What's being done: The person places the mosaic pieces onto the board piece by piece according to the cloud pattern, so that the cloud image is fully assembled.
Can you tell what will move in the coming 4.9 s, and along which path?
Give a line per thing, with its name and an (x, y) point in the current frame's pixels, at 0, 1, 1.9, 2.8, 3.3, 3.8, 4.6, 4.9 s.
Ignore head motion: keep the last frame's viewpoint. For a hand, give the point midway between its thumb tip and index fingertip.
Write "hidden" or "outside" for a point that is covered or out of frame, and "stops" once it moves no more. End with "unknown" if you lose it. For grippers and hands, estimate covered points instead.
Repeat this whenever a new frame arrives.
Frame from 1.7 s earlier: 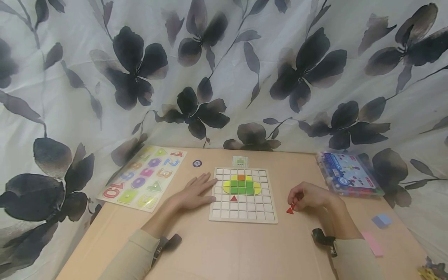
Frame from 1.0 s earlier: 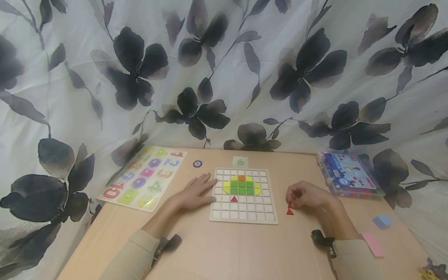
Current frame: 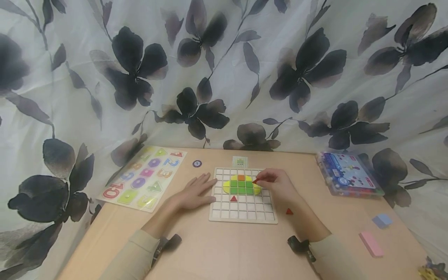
red triangle mosaic piece: (255, 181) (242, 198) stops
right hand: (256, 181) (240, 199) (240, 201) (239, 197) (256, 183) (270, 184) (287, 207) (289, 211)

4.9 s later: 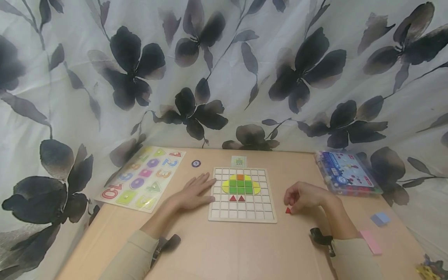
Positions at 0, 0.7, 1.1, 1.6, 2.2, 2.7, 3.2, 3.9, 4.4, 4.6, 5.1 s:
red triangle mosaic piece: (288, 211) (288, 210) (288, 210) (285, 209) (278, 191) (267, 186) (256, 189) (249, 197) stops
right hand: (289, 211) (288, 213) (288, 213) (286, 211) (279, 194) (267, 186) (255, 190) (246, 201) stops

